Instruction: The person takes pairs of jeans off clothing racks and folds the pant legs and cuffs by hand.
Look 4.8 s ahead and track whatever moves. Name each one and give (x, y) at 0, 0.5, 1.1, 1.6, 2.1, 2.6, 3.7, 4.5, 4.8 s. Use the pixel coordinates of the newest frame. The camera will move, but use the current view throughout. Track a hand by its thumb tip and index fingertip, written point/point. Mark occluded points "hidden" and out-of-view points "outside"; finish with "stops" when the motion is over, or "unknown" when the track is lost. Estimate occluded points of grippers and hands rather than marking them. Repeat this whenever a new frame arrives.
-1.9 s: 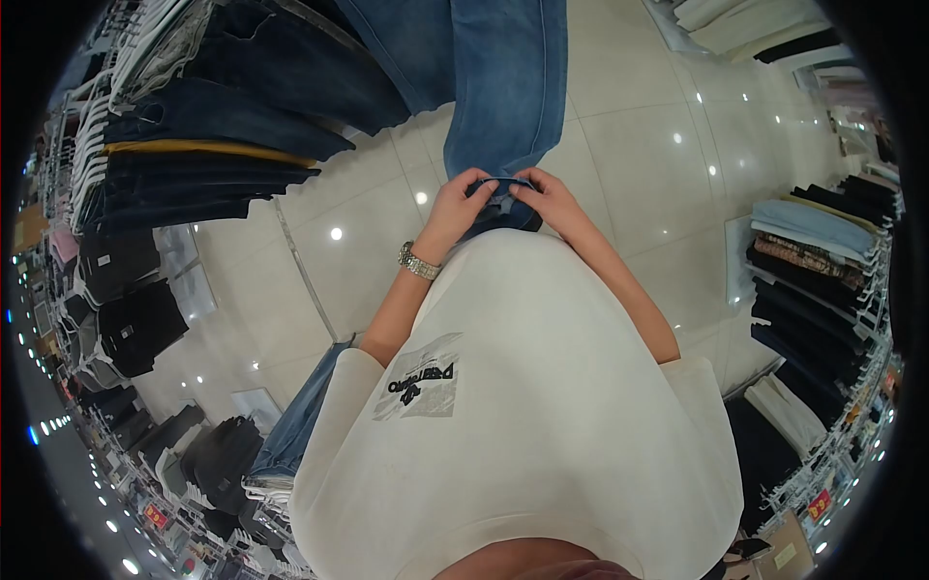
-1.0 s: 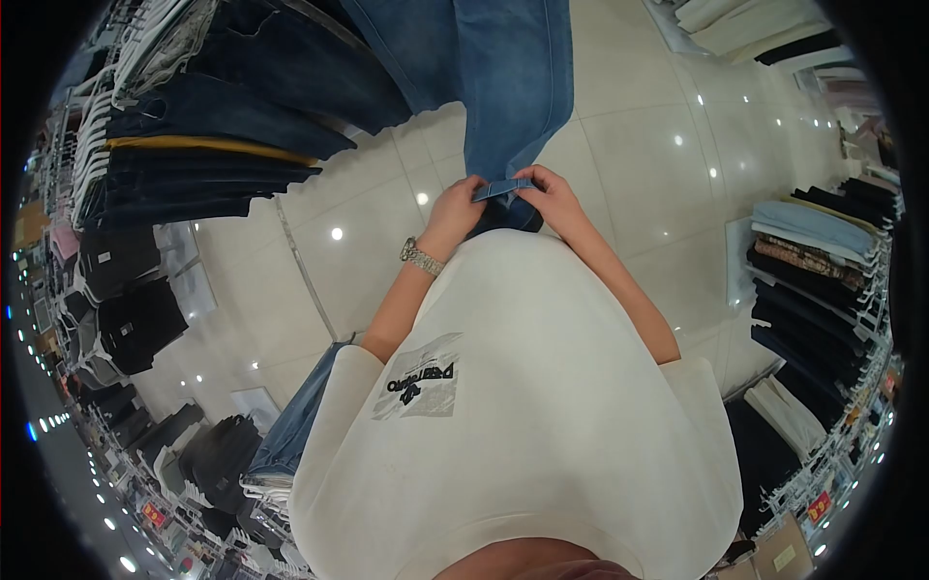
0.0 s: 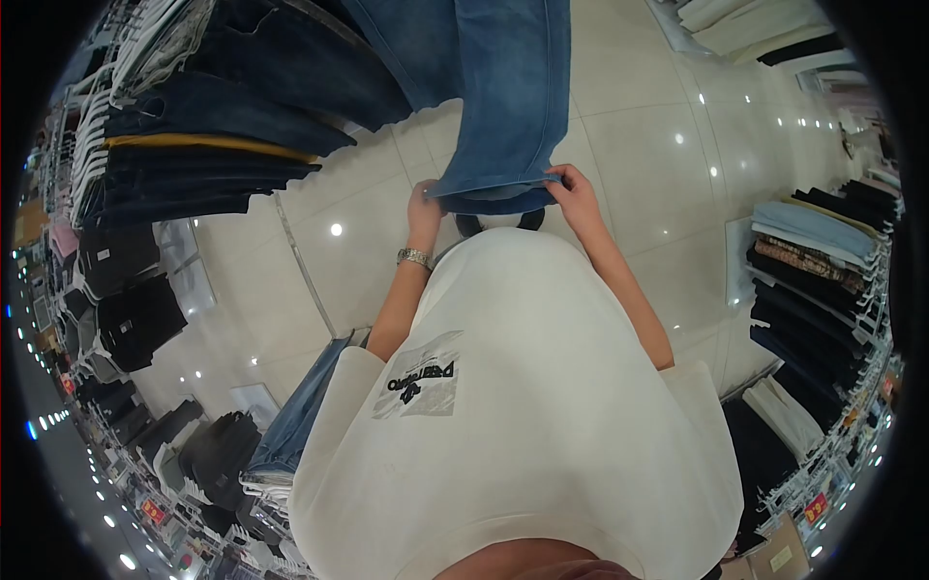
left hand: (434, 192)/(438, 183) (436, 202)/(443, 179) (441, 211)/(444, 200) (434, 211)/(437, 196) (437, 211)/(445, 196) (437, 212)/(444, 200) (439, 216)/(437, 204) (445, 221)/(443, 212) (444, 220)/(443, 210)
right hand: (547, 183)/(545, 174) (558, 213)/(554, 207) (569, 216)/(557, 209) (570, 213)/(559, 207) (562, 222)/(549, 214) (555, 226)/(546, 219) (540, 238)/(545, 233) (557, 231)/(552, 222) (557, 232)/(550, 225)

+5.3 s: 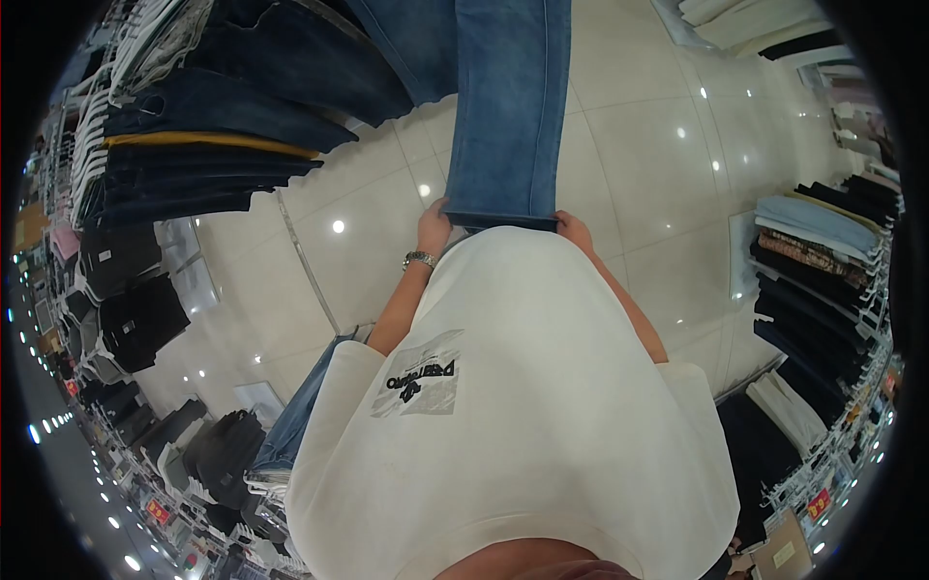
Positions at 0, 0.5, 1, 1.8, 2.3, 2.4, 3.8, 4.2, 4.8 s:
medium blue faded jeans: (482, 61) (480, 61) (478, 50) (472, 49) (471, 53) (473, 54) (483, 51) (470, 44) (481, 34)
left hand: (441, 214)/(447, 202) (434, 190)/(442, 179) (429, 154)/(432, 158) (392, 143)/(407, 141) (371, 150)/(384, 140) (361, 148)/(376, 137) (340, 160)/(360, 149) (302, 158)/(318, 145) (394, 174)/(405, 165)
right hand: (564, 222)/(554, 214) (580, 189)/(567, 183) (576, 147)/(572, 153) (568, 139)/(557, 142) (574, 127)/(552, 128) (573, 125)/(551, 125) (526, 124)/(504, 125) (544, 96)/(527, 100) (518, 127)/(511, 125)

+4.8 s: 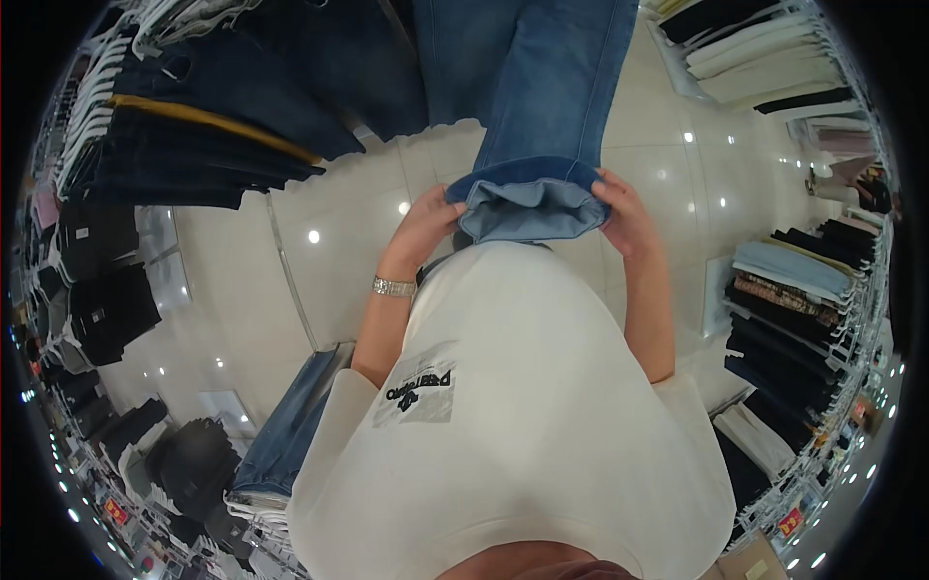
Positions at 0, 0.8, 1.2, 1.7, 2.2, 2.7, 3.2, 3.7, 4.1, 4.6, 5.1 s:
medium blue faded jeans: (525, 70) (513, 54) (475, 19) (475, 19) (494, 32) (483, 43) (485, 43) (480, 55) (465, 75) (469, 54) (474, 59)
left hand: (460, 202)/(467, 194) (488, 220)/(484, 210) (507, 181)/(502, 177) (509, 59)/(503, 54) outside (450, 14)/(435, 6) (459, 18)/(443, 18) (492, 84)/(484, 97) (481, 108)/(470, 124) (521, 135)/(503, 151) (479, 175)/(476, 179)
right hand: (595, 181)/(585, 176) (590, 229)/(587, 222) (606, 201)/(601, 202) (625, 57)/(625, 51) outside (592, 16)/(587, 20) (600, 28)/(591, 37) (598, 47)/(588, 54) (595, 44)/(589, 49) (553, 100)/(546, 100) (505, 130)/(482, 136)

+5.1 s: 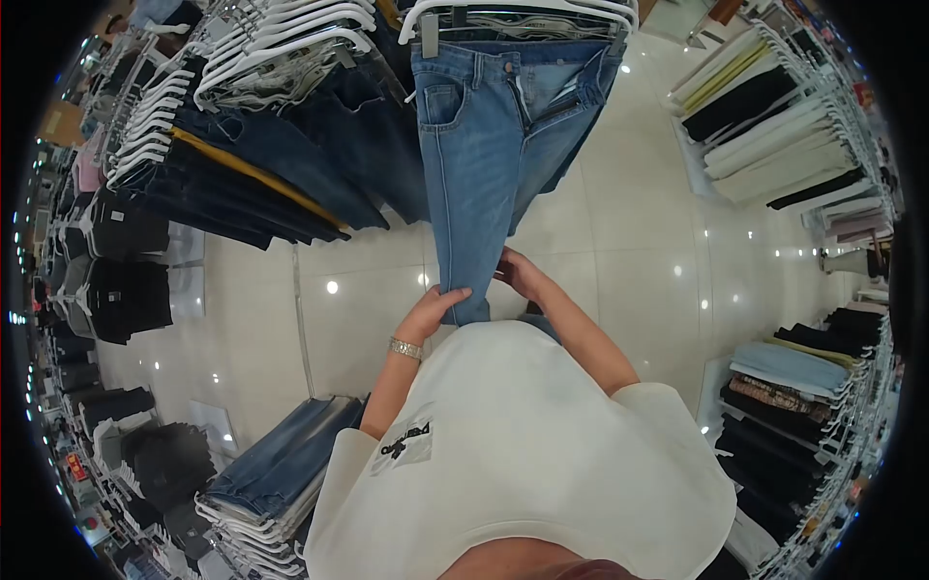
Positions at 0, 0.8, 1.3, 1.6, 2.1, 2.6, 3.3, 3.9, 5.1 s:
left hand: (466, 289)/(468, 288) (448, 275)/(450, 274) (477, 296)/(476, 301) (490, 312)/(481, 319) (475, 305)/(480, 309) (462, 300)/(464, 302) (480, 334)/(476, 342) (442, 306)/(449, 302) (456, 324)/(464, 318)
right hand: (499, 247)/(481, 248) (533, 267)/(517, 262) (530, 291)/(522, 290) (535, 291)/(528, 290) (543, 279)/(534, 285) (534, 300)/(526, 299) (536, 300)/(525, 301) (545, 286)/(533, 290) (534, 311)/(526, 299)

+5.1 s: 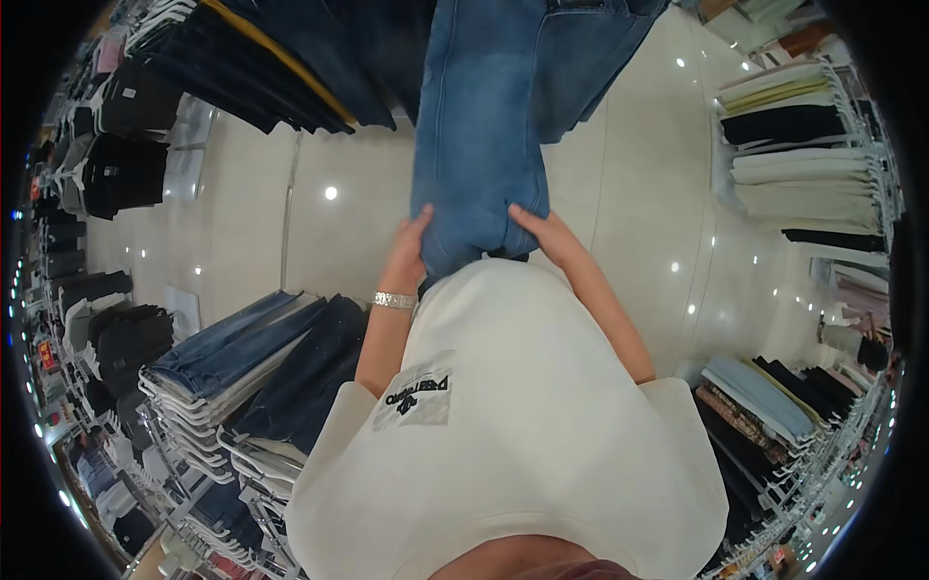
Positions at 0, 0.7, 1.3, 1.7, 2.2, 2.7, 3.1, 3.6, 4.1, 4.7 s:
medium blue faded jeans: (508, 87) (512, 81) (504, 85) (499, 88) (498, 85) (496, 87) (495, 93) (508, 100) (505, 101) (545, 36)
left hand: (428, 205)/(441, 205) (436, 202)/(460, 200) (412, 183)/(419, 178) (402, 164)/(417, 163) (394, 164)/(416, 159) (408, 159)/(423, 158) (390, 155)/(407, 160) (442, 213)/(463, 215) (419, 225)/(426, 222) (431, 267)/(437, 263)
right hand: (515, 205)/(511, 200) (549, 158)/(525, 160) (518, 166)/(511, 167) (523, 153)/(509, 157) (486, 177)/(481, 173) (486, 167)/(472, 167) (504, 166)/(495, 172) (533, 193)/(523, 193) (538, 225)/(529, 224) (511, 330)/(486, 302)

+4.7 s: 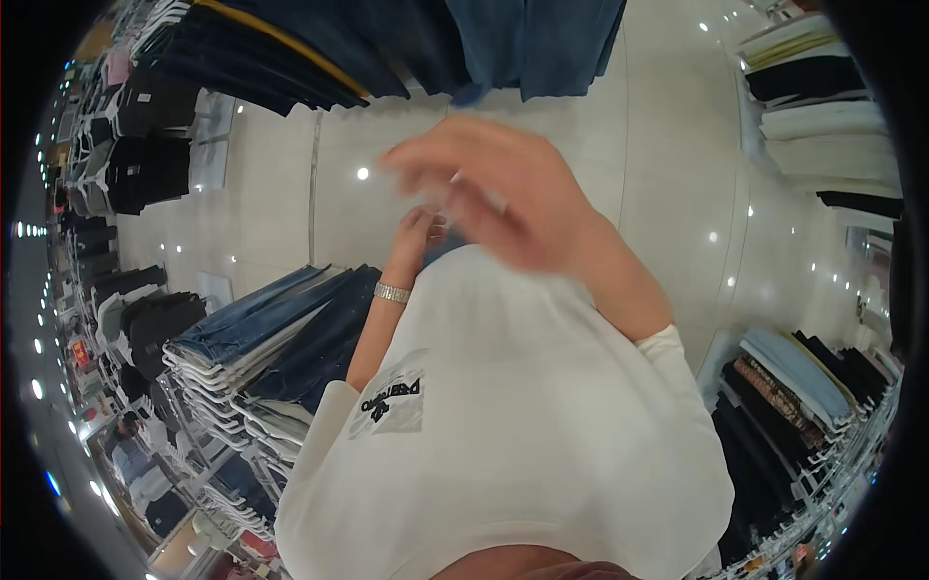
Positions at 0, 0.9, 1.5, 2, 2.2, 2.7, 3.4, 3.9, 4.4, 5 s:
bunch of dark jeans with mustard pants: (254, 65) (254, 65) (254, 65) (254, 65) (254, 65) (254, 65) (254, 65) (254, 65) (260, 60) (236, 75)
left hand: (431, 212)/(439, 209) (371, 147)/(381, 144) (356, 119)/(366, 115) (372, 50)/(381, 51) (368, 51)/(377, 53) (336, 68)/(345, 67) (258, 123)/(265, 119) (235, 107)/(241, 104) (223, 58)/(231, 56) (220, 44)/(223, 40)
right hand: (439, 210)/(396, 171) (161, 198)/(148, 197) (447, 76)/(438, 79) outside outside (430, 18)/(433, 29) (381, 46)/(383, 47) (298, 47)/(300, 42) (263, 35)/(267, 26) (225, 87)/(227, 80)

